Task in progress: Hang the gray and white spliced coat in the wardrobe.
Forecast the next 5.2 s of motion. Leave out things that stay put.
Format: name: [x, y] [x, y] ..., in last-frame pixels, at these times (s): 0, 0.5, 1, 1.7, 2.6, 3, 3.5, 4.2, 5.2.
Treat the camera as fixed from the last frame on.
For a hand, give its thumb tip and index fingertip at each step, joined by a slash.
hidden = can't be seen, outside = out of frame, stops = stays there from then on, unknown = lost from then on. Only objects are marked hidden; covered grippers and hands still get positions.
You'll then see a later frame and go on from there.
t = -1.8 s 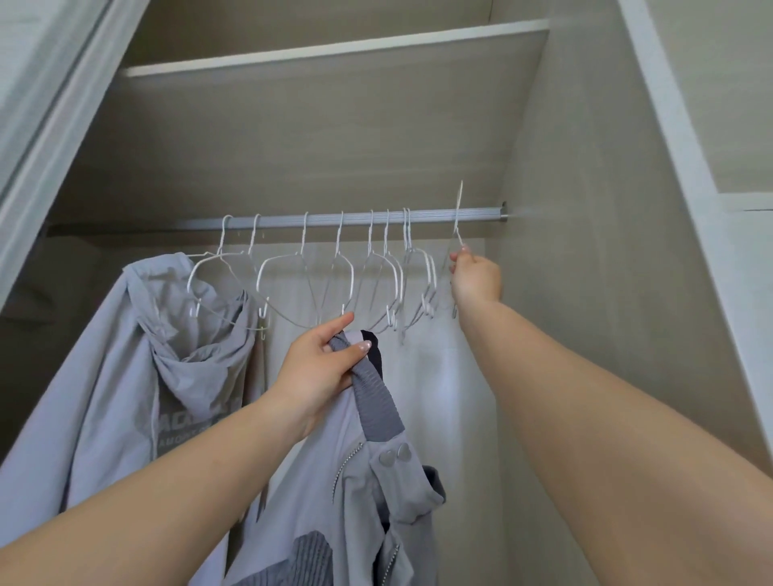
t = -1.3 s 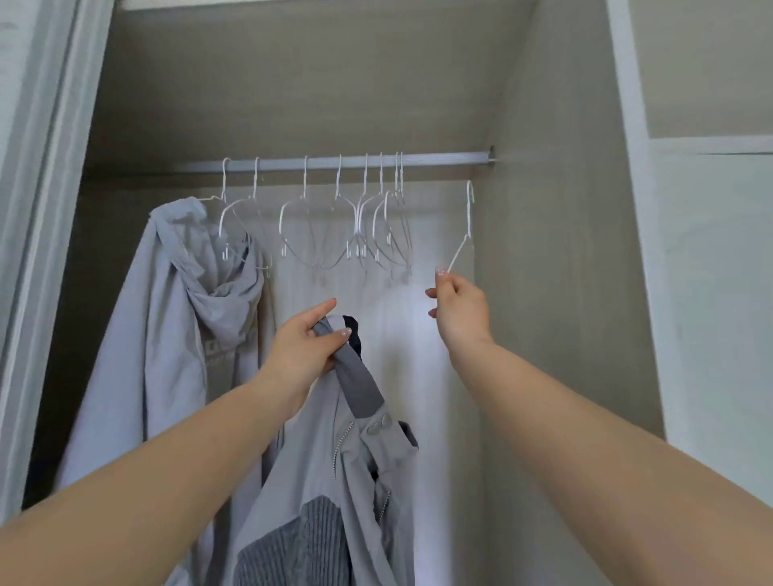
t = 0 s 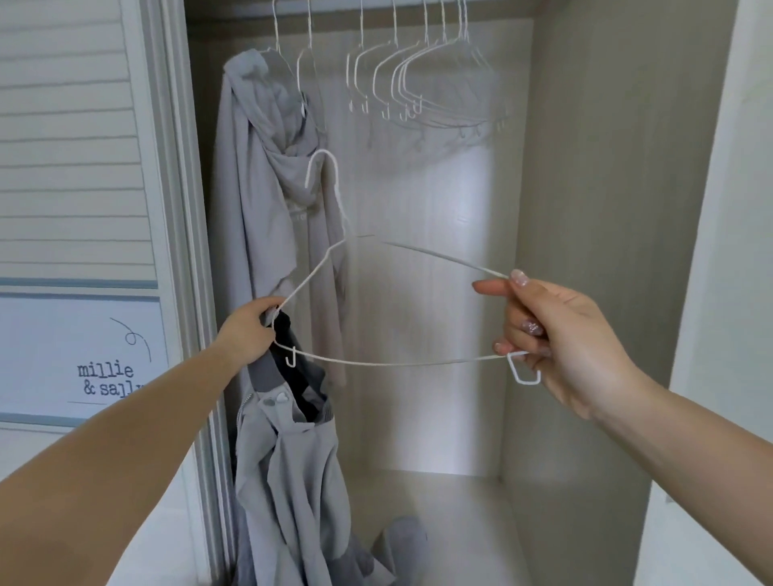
gray and white spliced coat: [294, 477] [344, 473] [345, 486] [332, 509] [406, 505] [438, 501] [424, 471] [377, 382] [286, 236]
white wire hanger: [380, 296] [398, 341] [382, 335] [386, 340] [388, 356] [423, 321] [416, 297] [341, 223] [287, 126]
left hand: [266, 329]/[286, 303] [339, 306]/[358, 287] [348, 279]/[348, 290] [328, 279]/[331, 286] [385, 329]/[375, 330] [412, 328]/[392, 325] [358, 304]/[336, 317] [327, 227]/[341, 247] [260, 79]/[245, 74]
right hand: [516, 271]/[474, 289] [486, 315]/[460, 337] [486, 340]/[470, 312] [390, 485]/[399, 480] [442, 373]/[436, 362] [481, 362]/[472, 356] [495, 370]/[481, 355] [342, 280]/[329, 276] [255, 203]/[255, 173]

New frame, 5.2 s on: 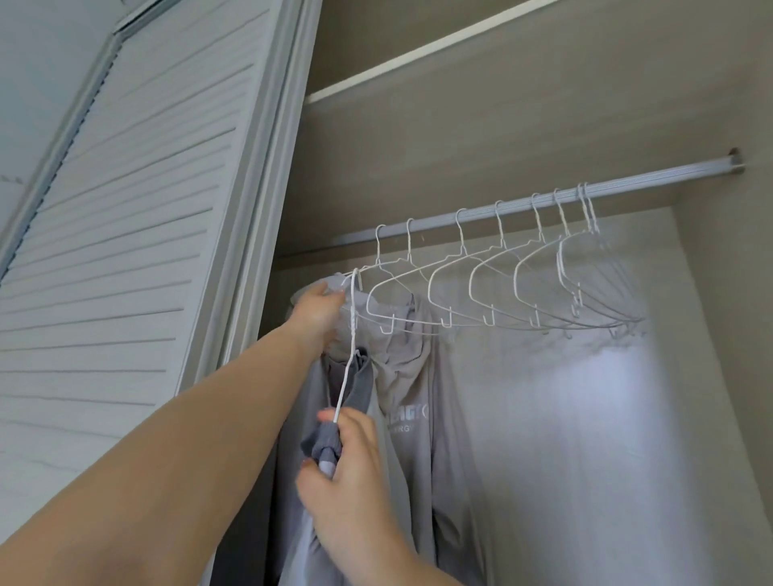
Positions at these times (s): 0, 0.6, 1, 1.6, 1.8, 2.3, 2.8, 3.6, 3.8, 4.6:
gray and white spliced coat: [350, 495] [364, 496] [432, 482] [463, 434] [419, 445] [412, 385] [411, 390] [398, 519] [398, 519] hidden
white wire hanger: [351, 356] [393, 356] [443, 335] [408, 298] [403, 279] [398, 233] [395, 267] [429, 269] [429, 269] hidden
bunch of white wire hangers: [447, 290] [465, 296] [503, 282] [489, 287] [489, 287] [489, 287] [489, 287] [489, 287] [489, 287] hidden
left hand: [347, 292]/[336, 288] [408, 310]/[411, 293] [445, 279]/[448, 274] [380, 235]/[419, 262] [366, 230]/[396, 255] [405, 267]/[403, 251] [396, 306]/[402, 308] [308, 434]/[302, 413] outside/[193, 571] unknown
right hand: [301, 457]/[306, 415] [345, 434]/[351, 398] [388, 421]/[391, 384] [363, 375]/[368, 360] [371, 338]/[377, 335] [390, 265]/[386, 262] [389, 287]/[385, 288] [355, 382]/[361, 349] [258, 536]/[270, 469] unknown

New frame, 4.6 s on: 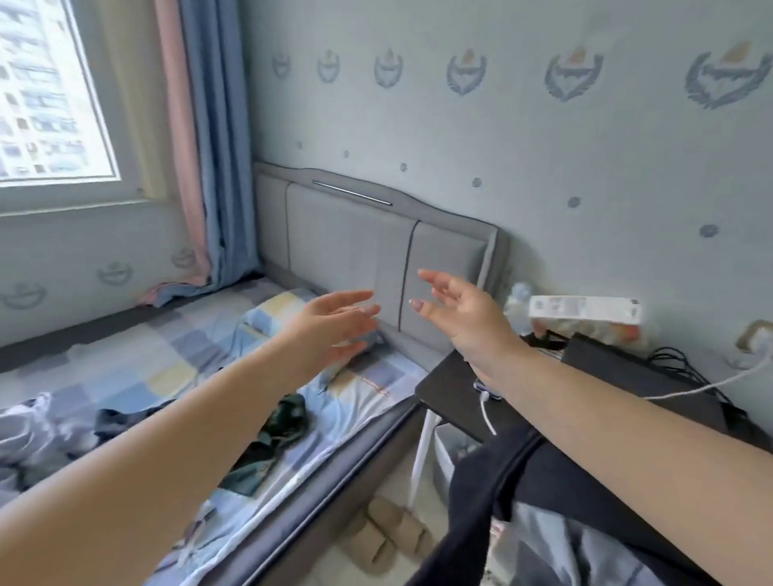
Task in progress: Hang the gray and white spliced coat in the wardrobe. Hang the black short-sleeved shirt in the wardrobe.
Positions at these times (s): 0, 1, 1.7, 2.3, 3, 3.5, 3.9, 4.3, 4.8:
black short-sleeved shirt: hidden outside outside outside outside outside outside outside [56, 426]
left hand: [372, 312]/[375, 296] outside outside outside outside outside outside outside [39, 326]/[46, 326]
right hand: [406, 302]/[413, 272] outside outside outside outside outside outside [96, 311]/[86, 311] [181, 358]/[153, 353]

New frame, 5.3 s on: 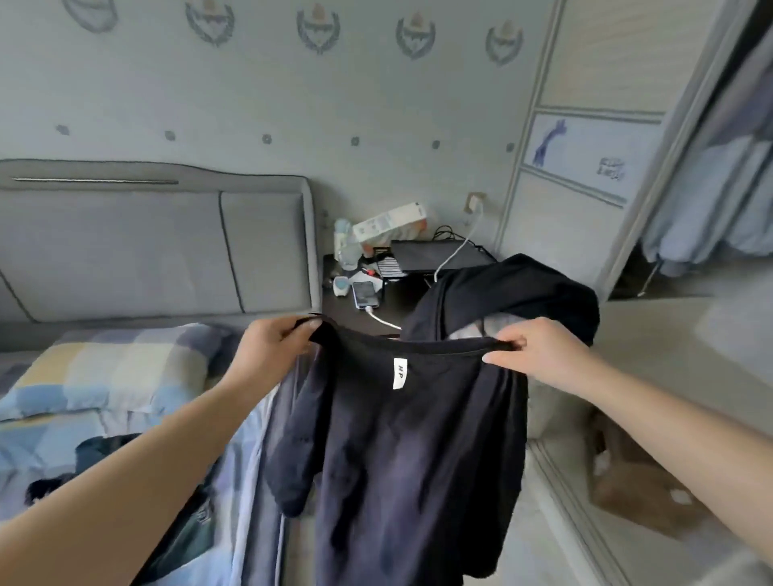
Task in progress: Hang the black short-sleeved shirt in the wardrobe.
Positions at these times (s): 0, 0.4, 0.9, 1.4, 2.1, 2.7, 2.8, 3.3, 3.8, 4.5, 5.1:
black short-sleeved shirt: [405, 459] [604, 382] [754, 287] outside outside outside outside outside outside [767, 209] [695, 233]
left hand: [313, 323]/[321, 326] [538, 249]/[552, 256] [696, 164]/[716, 164] outside outside outside outside outside outside outside [745, 153]/[738, 165]
right hand: [479, 358]/[483, 354] [745, 279]/[746, 280] outside outside outside outside outside outside outside outside outside

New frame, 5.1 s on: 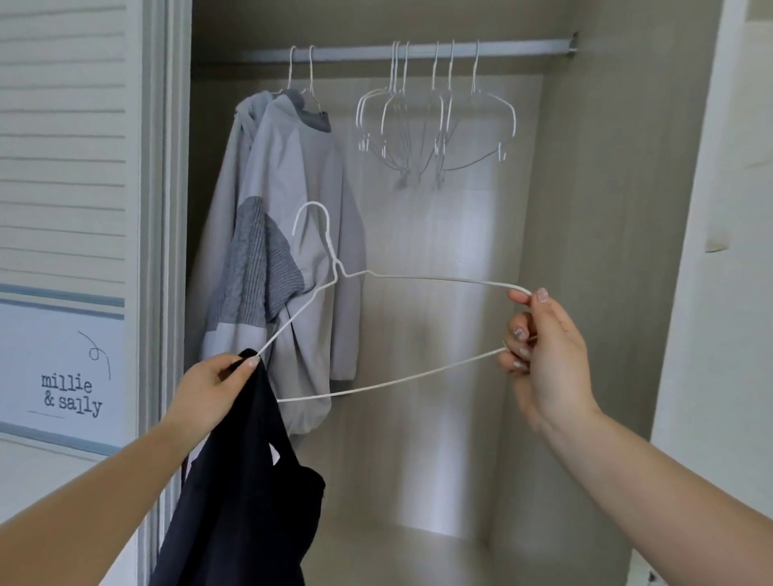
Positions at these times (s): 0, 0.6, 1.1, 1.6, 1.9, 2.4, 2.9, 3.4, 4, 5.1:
black short-sleeved shirt: [248, 495] [281, 454] [310, 496] [309, 516] [308, 528] [300, 531] [327, 545] [376, 541] [342, 539] [341, 417]
white wire hanger: [368, 326] [382, 324] [416, 305] [325, 329] [305, 358] [299, 370] [335, 360] [396, 354] [385, 353] [342, 211]
left hand: [254, 358]/[255, 377] [304, 305]/[291, 330] [341, 287]/[339, 287] [259, 311]/[280, 310] [232, 350]/[254, 349] [234, 367]/[257, 363] [303, 344]/[309, 340] [302, 349]/[296, 356] [288, 326]/[286, 332] [320, 250]/[359, 264]
right hand: [538, 288]/[511, 295] [514, 312]/[499, 312] [335, 456]/[337, 423] [406, 494]/[428, 479] [435, 450]/[457, 443] [446, 429]/[454, 427] [418, 387]/[429, 386] [448, 374]/[462, 388] [455, 413]/[431, 397] [305, 263]/[311, 236]

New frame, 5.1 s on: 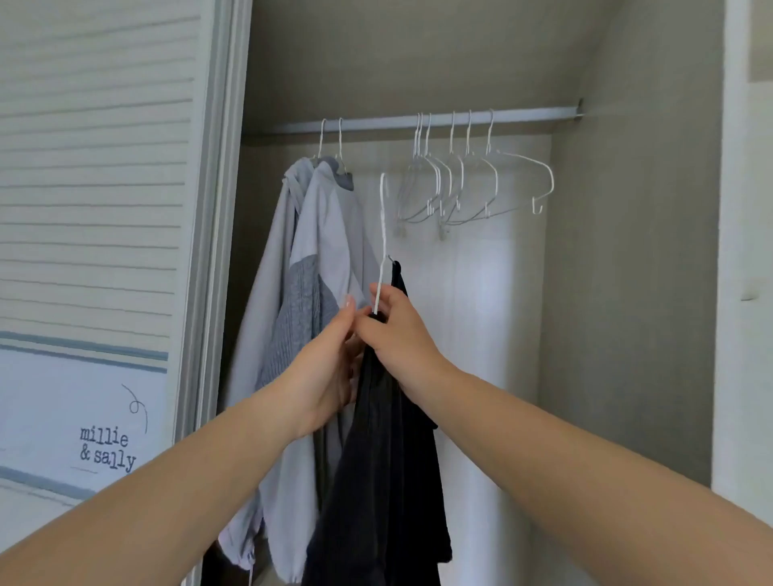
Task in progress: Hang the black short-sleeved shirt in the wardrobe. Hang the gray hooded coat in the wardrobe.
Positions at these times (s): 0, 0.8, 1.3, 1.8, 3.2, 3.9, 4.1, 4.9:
black short-sleeved shirt: [380, 465] [351, 258] [350, 243] [338, 253] hidden hidden hidden hidden
white wire hanger: [383, 266] [371, 149] [365, 147] [364, 159] hidden hidden hidden hidden
left hand: [359, 300]/[393, 312] [353, 200]/[357, 178] [346, 181]/[354, 169] [337, 192]/[346, 176] unknown
right hand: [344, 312]/[350, 287] [339, 157]/[353, 170] [337, 144]/[349, 160] [336, 155]/[351, 151] unknown

